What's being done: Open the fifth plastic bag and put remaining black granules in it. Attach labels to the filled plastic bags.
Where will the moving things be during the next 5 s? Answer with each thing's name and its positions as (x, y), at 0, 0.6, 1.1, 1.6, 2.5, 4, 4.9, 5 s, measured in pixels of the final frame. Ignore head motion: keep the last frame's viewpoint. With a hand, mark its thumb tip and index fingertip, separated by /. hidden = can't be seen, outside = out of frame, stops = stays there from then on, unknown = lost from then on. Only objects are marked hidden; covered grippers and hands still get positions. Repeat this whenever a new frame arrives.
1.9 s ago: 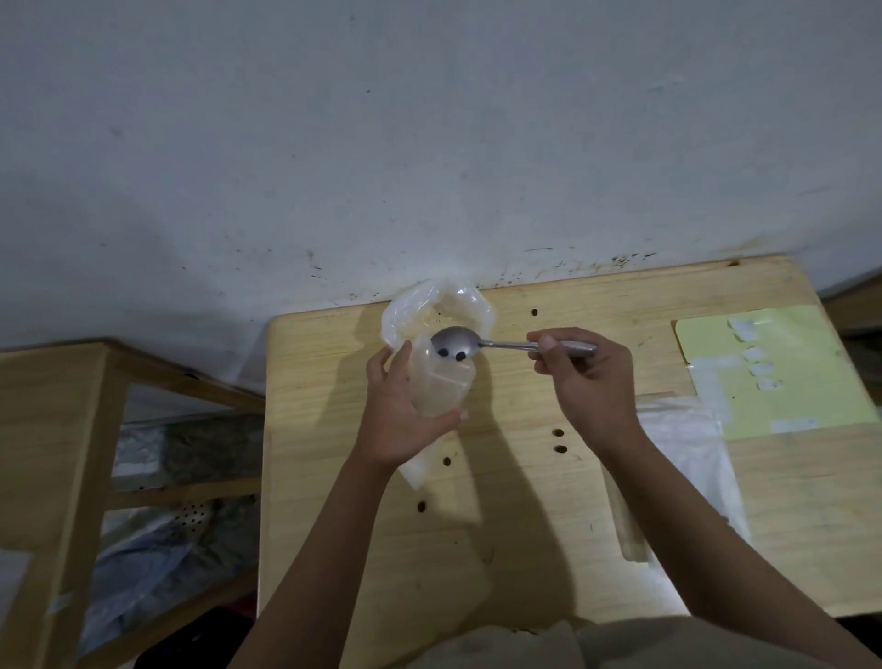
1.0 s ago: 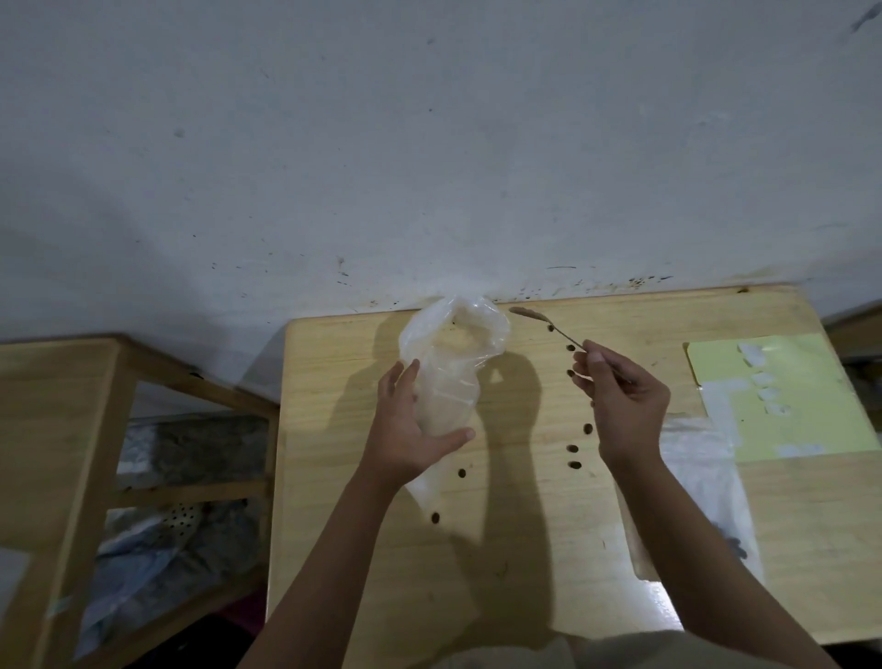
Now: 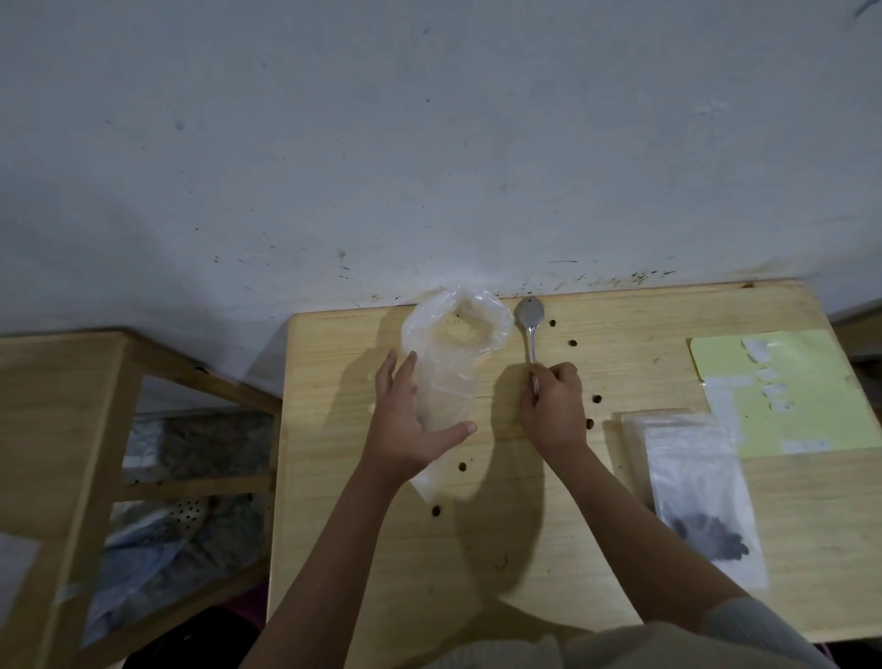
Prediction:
zip bag of black granules: (444, 411) (512, 476) (671, 538) (869, 600) (834, 496) (838, 448) (718, 532) (642, 509)
small white label: (757, 349) (757, 349) (757, 349) (757, 349) (757, 349) (825, 414) (692, 481) (608, 458)
left hand: (474, 426)/(414, 351) (526, 464)/(476, 403) (603, 462)/(619, 490) outside/(857, 527) (809, 466)/(802, 422) (786, 414)/(811, 391) (680, 493)/(677, 461) (600, 481)/(588, 446)
right hand: (533, 388)/(531, 370) (563, 418)/(567, 428) (735, 470)/(748, 497) (879, 522)/outside outside/(845, 441) (828, 411)/(863, 423) (735, 479)/(768, 480) (667, 498)/(687, 490)

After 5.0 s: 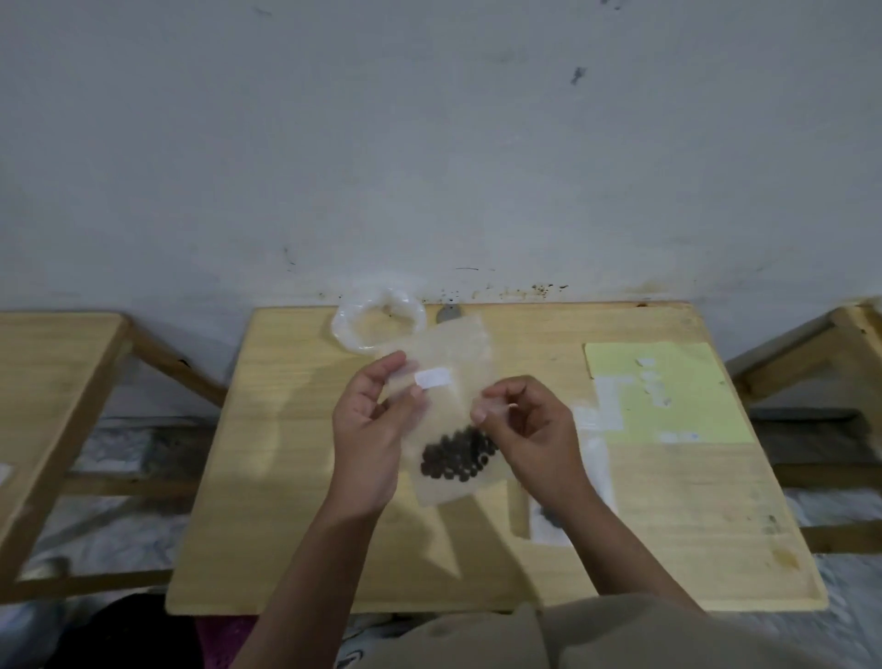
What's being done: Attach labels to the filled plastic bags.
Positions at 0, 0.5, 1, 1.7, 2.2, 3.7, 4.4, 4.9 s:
zip bag of black granules: (449, 412) (263, 369) (281, 351) stops
zip bag of black granules: (579, 476) (579, 476) (579, 476) (579, 476) (569, 468) (612, 418) (583, 443) (378, 435)
small white label: (433, 378) (262, 342) (281, 328) stops
small white label: (645, 363) (645, 363) (645, 363) (645, 363) (645, 363) (638, 374) (582, 406) (372, 391)
left hand: (420, 390)/(407, 359) (249, 414)/(241, 383) (269, 386)/(262, 362) (509, 444)/(504, 418) (541, 447)/(530, 425) (602, 397)/(606, 363) (580, 408)/(583, 395) (355, 404)/(347, 375)
right hand: (477, 412)/(485, 400) (276, 381)/(292, 366) (281, 379)/(302, 352) (589, 438)/(604, 426) (606, 448)/(616, 433) (641, 372)/(663, 381) (596, 401)/(623, 410) (406, 442)/(402, 423)

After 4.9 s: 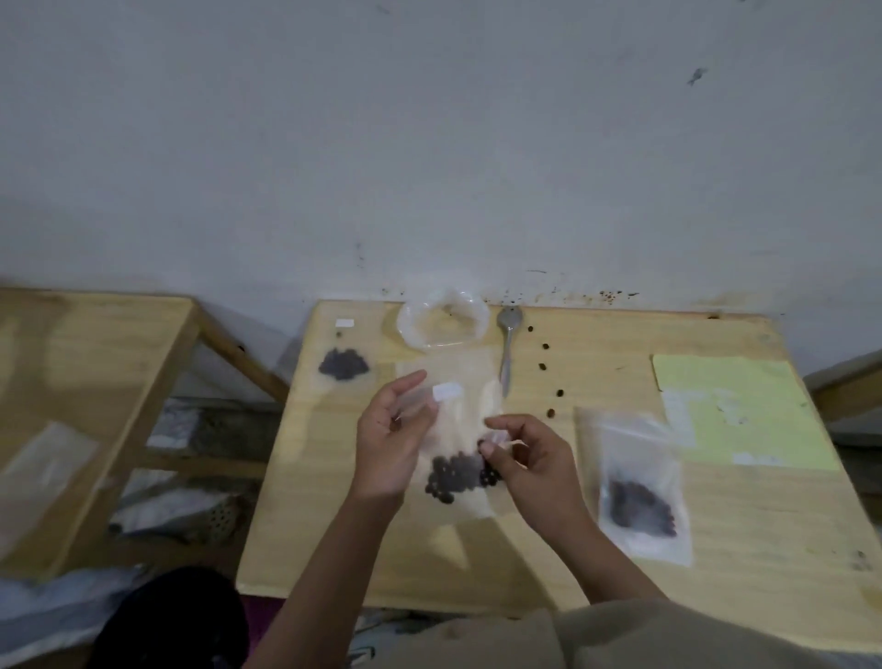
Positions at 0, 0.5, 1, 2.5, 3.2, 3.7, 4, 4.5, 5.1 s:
zip bag of black granules: (453, 436) (347, 354) (346, 344) (348, 347) (348, 347) (348, 347) (348, 347) hidden hidden
zip bag of black granules: (639, 486) (639, 486) (639, 486) (672, 434) (683, 417) (607, 435) (476, 403) (343, 350) (348, 342)
small white label: (448, 392) (347, 330) (348, 316) (353, 319) (353, 319) (353, 319) (353, 319) hidden hidden
small white label: hidden hidden hidden (721, 388) (680, 388) (607, 408) (468, 368) (346, 324) (353, 314)
left hand: (435, 405)/(428, 374) (325, 376)/(316, 360) (348, 377)/(343, 359) (652, 424)/(667, 394) (673, 408)/(683, 377) (601, 410)/(599, 399) (456, 376)/(448, 358) (331, 392)/(318, 362) (335, 373)/(321, 349)
right hand: (483, 445)/(483, 426) (353, 367)/(366, 348) (384, 379)/(387, 362) (733, 387)/(729, 391) (695, 384)/(704, 395) (630, 403)/(654, 404) (497, 430)/(515, 421) (364, 366)/(372, 352) (379, 368)/(388, 350)

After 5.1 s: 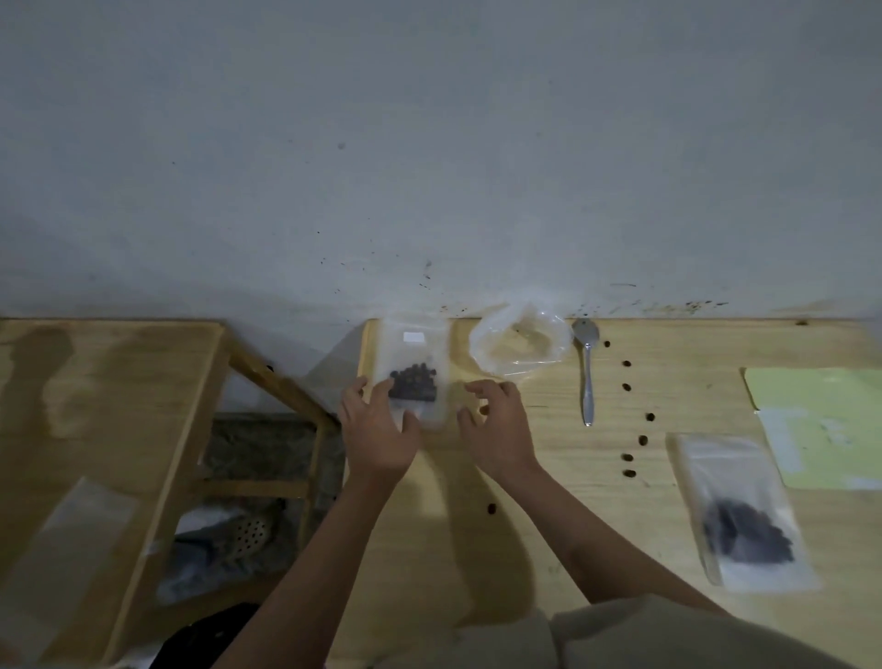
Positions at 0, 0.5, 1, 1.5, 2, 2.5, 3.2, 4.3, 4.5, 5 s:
zip bag of black granules: (744, 513) (744, 513) (762, 509) (801, 480) (818, 481) (853, 496) (621, 502) (408, 366) stops
small white label: (837, 428) (837, 428) (837, 428) (837, 424) outside (836, 457) (620, 473) (409, 333) stops
left hand: (409, 412)/(389, 383) (688, 504)/(672, 475) (739, 505)/(742, 486) (769, 479)/(794, 446) (803, 471)/(808, 438) (857, 487)/(852, 457) (618, 486)/(615, 470) (410, 415)/(384, 384) (430, 418)/(406, 385) (701, 527)/(677, 495)
right hand: (461, 405)/(467, 383) (771, 506)/(781, 485) (798, 503)/(797, 478) (853, 430)/(848, 424) outside (860, 459)/(877, 472) (640, 460)/(675, 474) (423, 392)/(433, 362) (469, 421)/(467, 392) (774, 527)/(779, 503)

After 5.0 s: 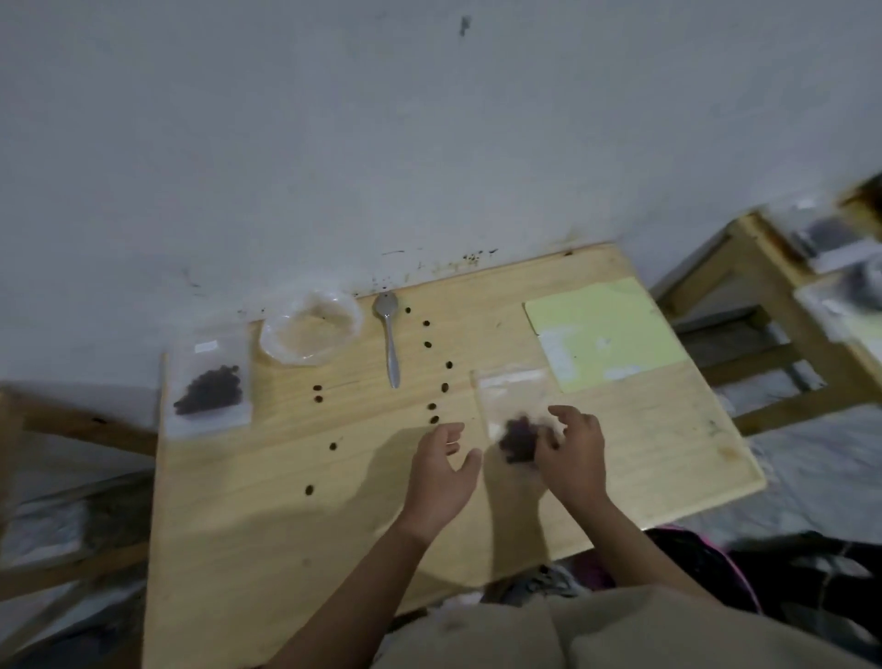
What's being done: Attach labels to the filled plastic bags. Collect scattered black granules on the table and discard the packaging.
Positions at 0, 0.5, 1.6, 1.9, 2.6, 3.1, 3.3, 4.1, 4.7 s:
zip bag of black granules: (521, 425) (533, 418) (563, 379) (552, 394) (444, 440) (255, 413) (207, 397) (208, 377) (208, 377)
small white label: (610, 341) (610, 341) (567, 339) (560, 359) (437, 401) (246, 375) (197, 366) (200, 341) (205, 342)
left hand: (478, 447)/(464, 425) (520, 425)/(519, 398) (563, 375)/(564, 339) (559, 387)/(561, 354) (428, 418)/(421, 400) (212, 463)/(191, 422) (169, 449)/(156, 413) (180, 413)/(168, 388) (276, 506)/(263, 467)
right hand: (545, 429)/(550, 408) (585, 391)/(582, 383) (572, 338)/(587, 339) (560, 359)/(584, 355) (473, 420)/(476, 405) (264, 470)/(264, 400) (207, 441)/(225, 383) (228, 399)/(237, 370) (307, 508)/(311, 483)

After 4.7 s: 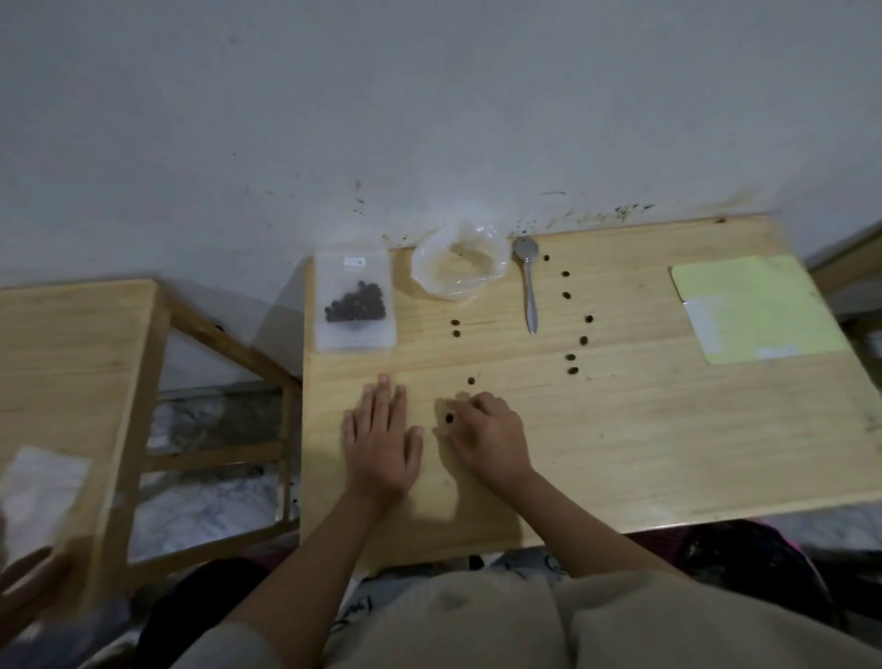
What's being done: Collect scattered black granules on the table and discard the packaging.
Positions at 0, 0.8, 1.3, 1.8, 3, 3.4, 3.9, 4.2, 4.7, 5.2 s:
left hand: (416, 428)/(399, 391) (417, 430)/(400, 390) (417, 431)/(400, 391) (417, 429)/(399, 394) (416, 429)/(399, 392) (419, 433)/(398, 396) (418, 432)/(401, 392) (425, 423)/(400, 393) (519, 414)/(472, 377) (518, 412)/(471, 378)
right hand: (448, 434)/(450, 413) (467, 384)/(472, 380) (480, 346)/(467, 356) (450, 330)/(458, 334) (457, 321)/(469, 319) (450, 325)/(454, 321) (501, 351)/(496, 349) (537, 345)/(554, 366) (553, 338)/(557, 318) (559, 363)/(559, 355)

